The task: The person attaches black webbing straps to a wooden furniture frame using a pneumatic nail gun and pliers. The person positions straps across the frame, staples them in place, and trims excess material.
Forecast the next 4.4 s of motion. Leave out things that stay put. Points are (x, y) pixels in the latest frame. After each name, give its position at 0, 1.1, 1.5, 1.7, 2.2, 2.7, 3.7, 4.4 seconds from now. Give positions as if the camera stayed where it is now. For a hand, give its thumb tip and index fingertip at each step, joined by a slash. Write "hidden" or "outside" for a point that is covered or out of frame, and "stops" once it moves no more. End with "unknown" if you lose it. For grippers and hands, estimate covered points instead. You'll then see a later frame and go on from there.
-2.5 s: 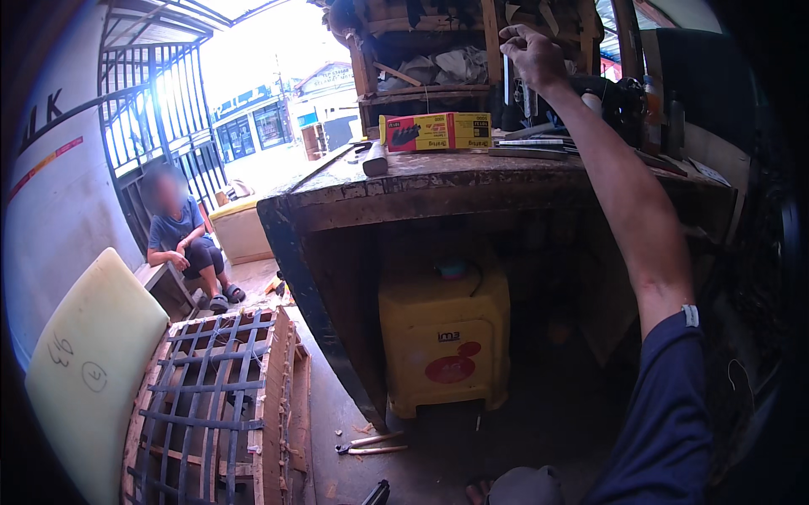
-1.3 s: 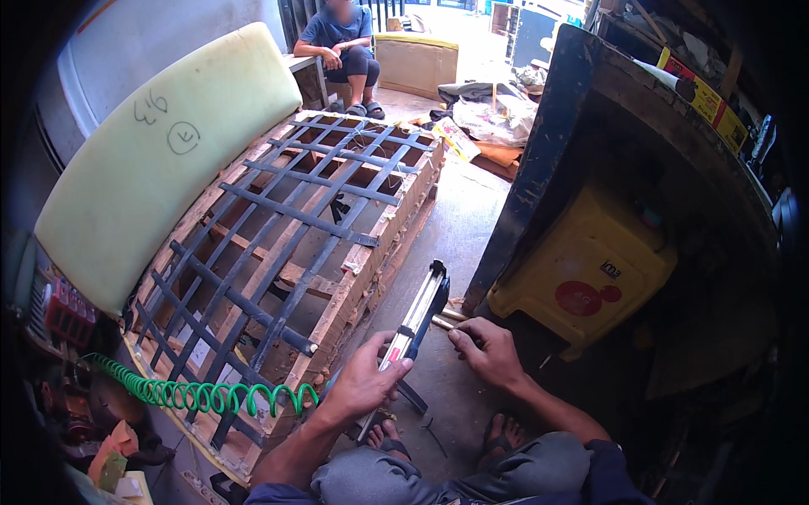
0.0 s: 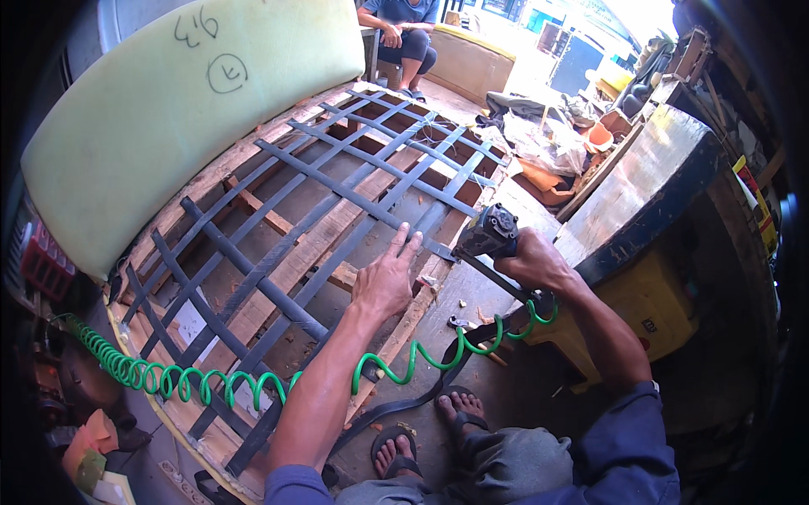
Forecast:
blue pneumatic staple gun: (493, 242) (474, 233) (480, 231) (489, 239) (484, 245) (477, 239) (403, 380) (432, 369)
green coiled air hose: (259, 385) (256, 380) (258, 382) (258, 384) (260, 389) (254, 415) hidden hidden
left hand: (405, 272)/(418, 234) (391, 281)/(416, 237) (392, 279)/(416, 236) (391, 279)/(416, 237) (393, 275)/(411, 239) (384, 295)/(383, 265) (403, 303)/(390, 269) (426, 291)/(431, 252)
right hand: (502, 265)/(504, 259) (495, 256)/(496, 255) (495, 251)/(499, 249) (503, 261)/(504, 260) (496, 264)/(506, 266) (493, 264)/(498, 264) (413, 395)/(416, 390) (727, 166)/(732, 177)

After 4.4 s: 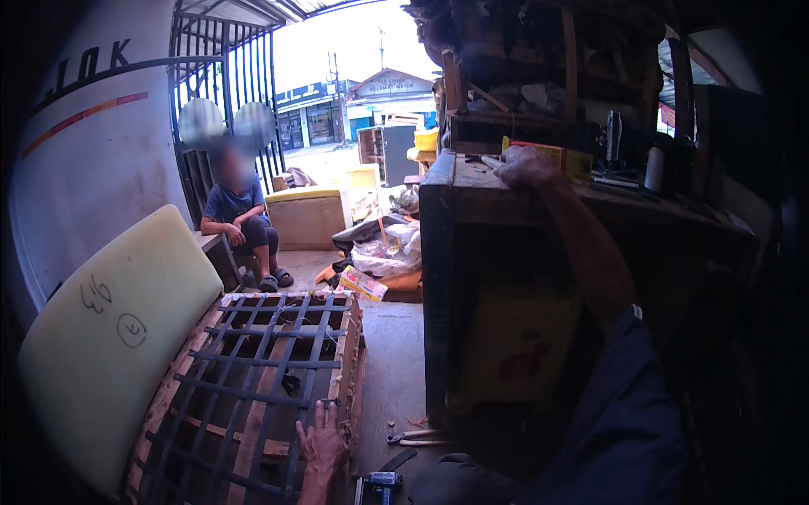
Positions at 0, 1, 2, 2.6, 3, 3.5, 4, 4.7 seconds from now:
yellow and red cardboard box: (556, 159) (556, 159) (556, 159) (546, 160) (515, 158) stops
orange-handled scissors: hidden hidden hidden hidden (551, 169) (531, 208) (490, 281) (340, 430)
left hand: (342, 433)/(329, 405) (337, 440)/(323, 406) (337, 471)/(327, 445) outside outside outside outside outside
right hand: (490, 166)/(508, 164) (488, 416)/(484, 403) (443, 425)/(431, 413) (561, 169)/(555, 131) (517, 133)/(520, 132) (550, 171)/(555, 169) (521, 298)/(508, 277) (325, 425)/(370, 425)

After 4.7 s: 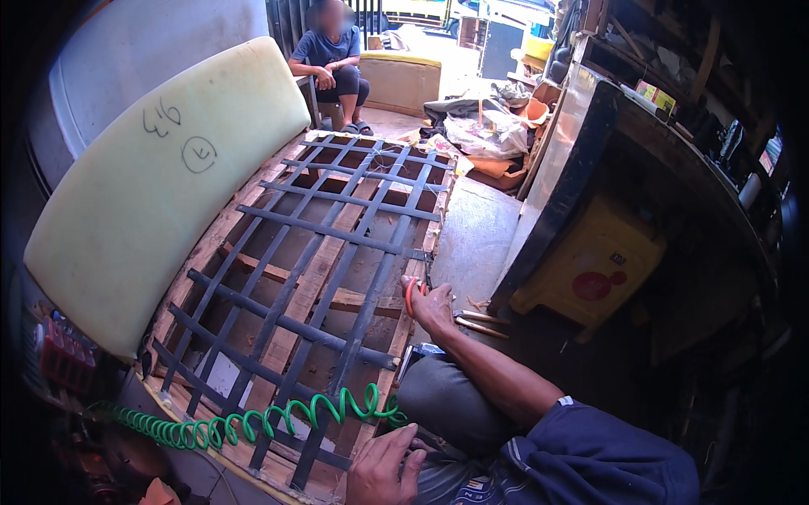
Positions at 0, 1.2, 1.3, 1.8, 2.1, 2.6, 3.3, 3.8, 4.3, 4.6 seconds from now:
green coiled air hose: (247, 425) (247, 425) (247, 425) (247, 425) (247, 425) outside (224, 485) stops
long-handled pincer pliers: (478, 323) (478, 323) (478, 323) (478, 323) (478, 323) (478, 323) (472, 316) (439, 315) (389, 304) (390, 302)
left hand: (422, 451)/(417, 428) (420, 472)/(416, 451) (381, 497)/(378, 472) outside/(383, 498) (353, 438)/(331, 419) outside (384, 347)/(370, 347) (367, 338)/(368, 354) (372, 334)/(371, 351) (362, 333)/(367, 352)
right hand: (404, 279)/(442, 292) (506, 372)/(523, 364) (525, 389)/(539, 382) (441, 357)/(462, 368) (449, 370)/(461, 374) (458, 370)/(460, 367) (477, 326)/(481, 315) (472, 306)/(445, 297) (413, 322)/(395, 314) (408, 324)/(407, 313)

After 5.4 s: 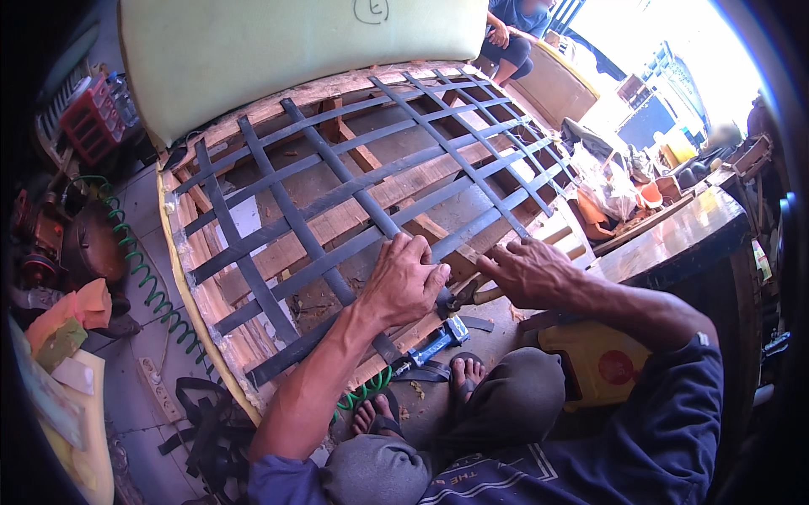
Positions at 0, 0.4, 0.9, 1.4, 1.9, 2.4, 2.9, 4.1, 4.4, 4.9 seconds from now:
long-handled pincer pliers: (496, 280) (484, 294) (502, 294) (476, 306) (484, 301) (495, 301) (477, 319) (498, 293) stops
worn black webbing strap: (356, 189) (356, 189) (355, 201) (352, 209) (351, 206) (355, 209) (371, 194) (367, 204) stops
left hand: (445, 267)/(440, 275) (429, 291)/(438, 277) (432, 288)/(440, 288) (444, 289)/(451, 281) (450, 292)/(454, 281) (438, 279)/(451, 278) (437, 274)/(457, 265) (447, 289)/(434, 283) (450, 285)/(435, 279) (451, 282)/(434, 280)
right hand: (499, 278)/(493, 264) (504, 290)/(499, 273) (534, 314)/(533, 304) (495, 327)/(509, 315) (500, 320)/(506, 293) (512, 314)/(520, 300) (466, 336)/(470, 330) (523, 298)/(519, 282) (513, 309)/(514, 280) (504, 300)/(507, 288)

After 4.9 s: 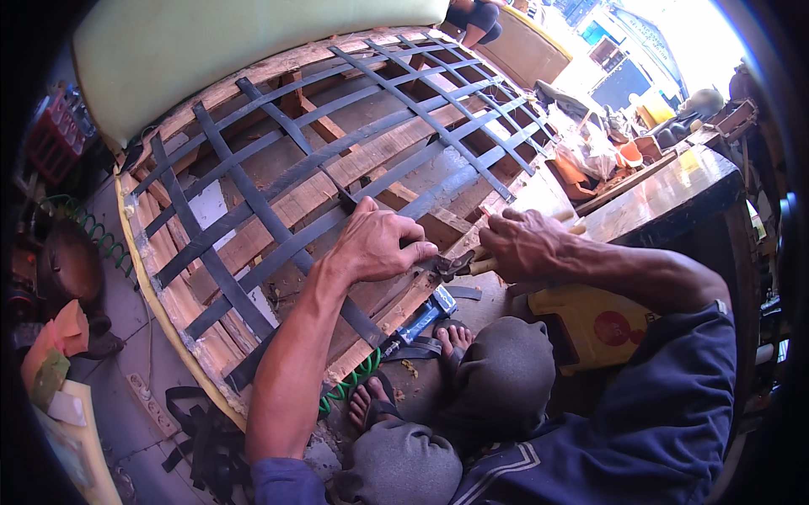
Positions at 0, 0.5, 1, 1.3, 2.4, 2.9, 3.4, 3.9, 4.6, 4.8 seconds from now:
long-handled pincer pliers: (487, 261) (498, 272) (479, 232) (475, 279) (470, 239) (471, 267) (515, 240) (336, 56) (275, 56) (281, 66)
left hand: (433, 252)/(414, 251) (424, 236)/(413, 238) (421, 238)/(410, 249) (420, 241)/(408, 258) (414, 239)/(402, 250) (418, 240)/(410, 248) (272, 95)/(261, 100) (256, 93)/(256, 100) (249, 90)/(257, 100) (259, 98)/(253, 103)
right hand: (491, 266)/(494, 253) (505, 269)/(498, 255) (461, 247)/(464, 231) (474, 277)/(482, 270) (454, 257)/(440, 227) (493, 268)/(490, 264) (543, 257)/(520, 240) (358, 60)/(355, 54) (273, 50)/(272, 41) (294, 61)/(300, 55)

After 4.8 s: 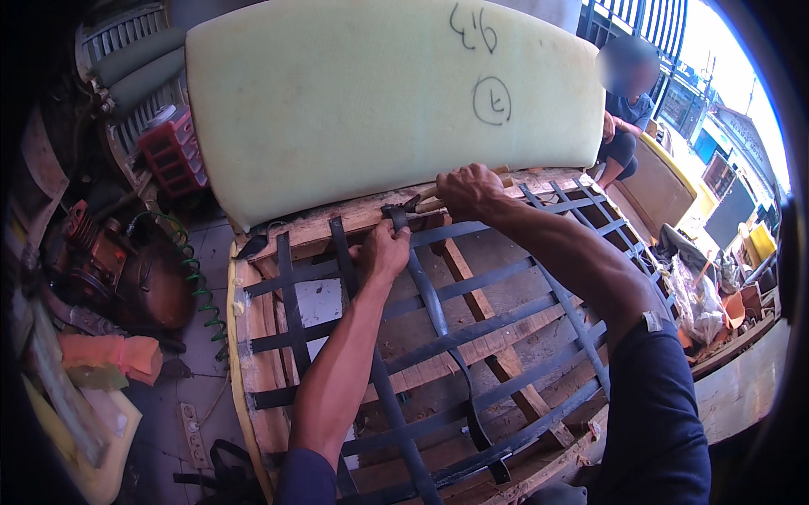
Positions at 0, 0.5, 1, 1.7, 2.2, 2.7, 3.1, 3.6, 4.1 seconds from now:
long-handled pincer pliers: (432, 199) (433, 232) (442, 191) (411, 164) (428, 192) (447, 233) (476, 237) (447, 178) (420, 165)
worn black webbing strap: (444, 335) (443, 338) (449, 337) (455, 336) (458, 346) (450, 340) (451, 341) (453, 332) (457, 332)
left hand: (403, 229)/(396, 228) (415, 239)/(396, 228) (423, 245)/(401, 224) (443, 243)/(415, 213) (437, 245)/(408, 216) (425, 243)/(409, 233) (449, 236)/(428, 224) (397, 238)/(387, 246) (397, 231)/(388, 241)
right hand: (447, 198)/(454, 191) (437, 242)/(451, 228) (448, 193)/(449, 187) (426, 197)/(419, 174) (432, 194)/(449, 187) (423, 228)/(438, 245) (457, 240)/(461, 248) (441, 185)/(438, 173) (412, 185)/(407, 175)

